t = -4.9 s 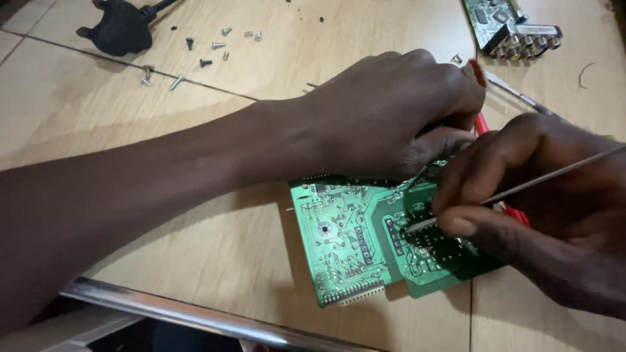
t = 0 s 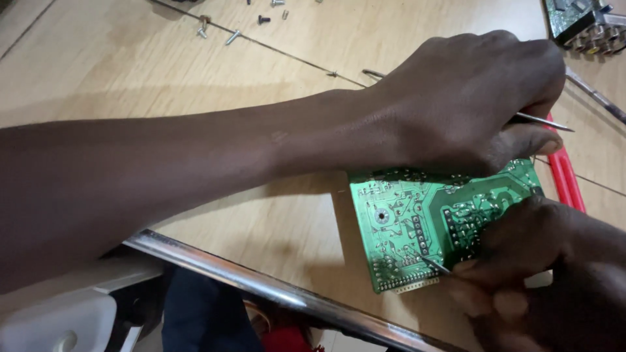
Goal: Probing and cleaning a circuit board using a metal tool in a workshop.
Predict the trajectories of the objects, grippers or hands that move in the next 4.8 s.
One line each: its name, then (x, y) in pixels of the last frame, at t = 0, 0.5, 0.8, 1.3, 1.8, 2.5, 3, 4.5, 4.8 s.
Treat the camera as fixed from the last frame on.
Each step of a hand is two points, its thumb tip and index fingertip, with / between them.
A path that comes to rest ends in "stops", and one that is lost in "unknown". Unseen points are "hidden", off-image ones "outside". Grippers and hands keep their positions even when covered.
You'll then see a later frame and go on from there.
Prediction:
large green circuit board: (440, 210) (447, 183) (453, 190) (459, 215) (457, 215) (453, 216) (452, 214) (452, 207) (449, 205)
long metal needle: hidden hidden hidden (573, 350) (582, 322) outside outside (440, 276) (440, 274)
long metal needle: (523, 116) (509, 73) (520, 78) (525, 99) (524, 98) (521, 100) (519, 99) (514, 90) (510, 90)
left hand: (553, 149)/(528, 107) (544, 102)/(511, 62) (553, 103)/(523, 66) (554, 116)/(520, 81) (548, 116)/(521, 75) (548, 117)/(518, 77) (549, 115)/(510, 79) (540, 111)/(505, 79) (539, 109)/(505, 86)

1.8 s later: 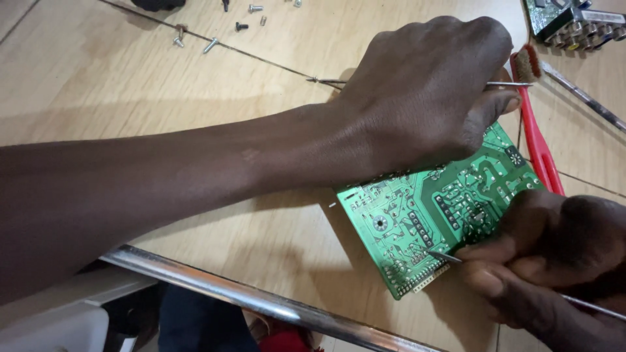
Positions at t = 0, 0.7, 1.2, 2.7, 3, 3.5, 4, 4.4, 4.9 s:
large green circuit board: (439, 198) (436, 200) (435, 198) (434, 192) (431, 190) (425, 186) (426, 162) (419, 148) (415, 123)
long metal needle: (562, 296) (554, 312) (551, 314) (430, 263) (428, 258) (557, 278) outside outside outside
long metal needle: (492, 84) (490, 87) (487, 86) (483, 78) (479, 78) (476, 75) (465, 57) (457, 44) (445, 27)
left hand: (513, 99)/(487, 64) (514, 100)/(485, 66) (515, 98)/(478, 68) (508, 96)/(474, 69) (506, 94)/(475, 75) (505, 94)/(469, 76) (489, 71)/(450, 67) (472, 56)/(419, 74) (467, 28)/(423, 58)
right hand: (470, 276)/(528, 283) (476, 295)/(542, 291) (472, 293)/(546, 293) (475, 304)/(458, 262) (474, 299)/(460, 261) (461, 273)/(491, 268) outside outside outside

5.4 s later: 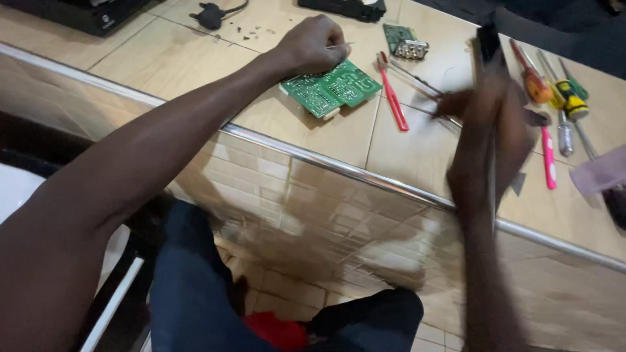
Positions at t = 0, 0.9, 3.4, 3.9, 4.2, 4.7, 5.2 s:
large green circuit board: (329, 87) (332, 82) (309, 79) (311, 83) (319, 83) (324, 84) (329, 76)
long metal needle: (492, 166) hidden hidden hidden hidden (353, 84) (403, 55)
long metal needle: (335, 47) (347, 44) (326, 50) (327, 52) (326, 46) (323, 42) (330, 49)
left hand: (351, 50)/(326, 56) (354, 50)/(337, 56) (339, 54)/(324, 62) (337, 54)/(320, 62) (330, 51)/(316, 58) (321, 48)/(307, 54) outside
right hand: (494, 85)/(449, 107) (257, 308)/(263, 317) unknown

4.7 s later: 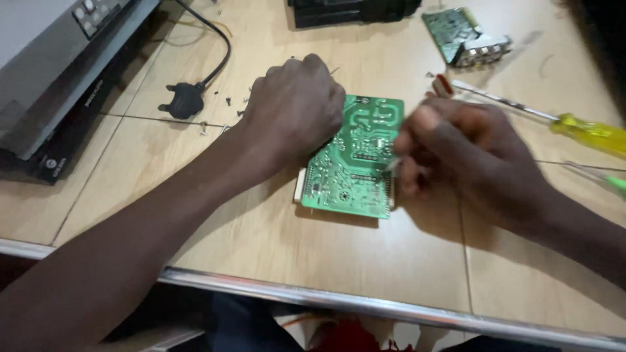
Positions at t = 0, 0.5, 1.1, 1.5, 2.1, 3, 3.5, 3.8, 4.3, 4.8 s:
large green circuit board: (352, 158) (359, 149) (356, 157) (356, 160) (357, 164) (358, 169) (360, 172) (354, 169) (359, 164) (361, 167)
long metal needle: (401, 159) (484, 94) (466, 115) (459, 124) (453, 129) (450, 128) (455, 166) (461, 202) (515, 182) (467, 199)
long metal needle: (334, 71) (349, 90) (371, 118) (370, 120) (376, 115) (381, 116) (383, 120) (378, 119) (378, 121) (378, 124)
left hand: (332, 83)/(314, 92) outside/(291, 27) (368, 212)/(377, 137) (367, 215)/(376, 138) (369, 218)/(373, 143) (371, 218)/(372, 147) (370, 220)/(376, 149) (362, 216)/(374, 146) (362, 205)/(384, 143) (369, 202)/(386, 152)
right hand: (419, 114)/(401, 150) (435, 110)/(415, 146) (411, 160)/(398, 175) (403, 165)/(405, 186) (401, 172)/(409, 194) (403, 175)/(408, 193) (412, 189)/(413, 193) (414, 205)/(416, 205) (465, 197)/(397, 179) (445, 173)/(427, 184)

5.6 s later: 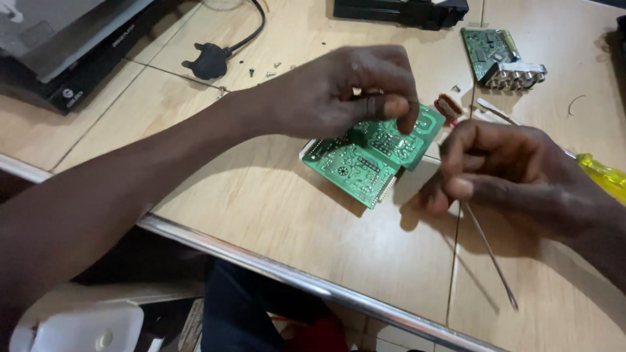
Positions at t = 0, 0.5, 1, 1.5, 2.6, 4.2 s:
large green circuit board: (372, 152) (369, 128) stops
long metal needle: (479, 230) (443, 165) (458, 164) (453, 154) (439, 164) (398, 182)
long metal needle: (364, 95) (371, 71) (377, 46) (392, 70) (362, 56) (376, 70)
left hand: (408, 107)/(411, 129) (425, 20)/(424, 38) (416, 26)/outside (400, 63)/(448, 35) (375, 124)/(375, 123) (384, 128)/(376, 132)
right hand: (454, 185)/(456, 182) (418, 170)/(411, 172) (413, 168)/(404, 159) (415, 158)/(410, 148) (407, 168)/(400, 164) (415, 179)/(410, 172)

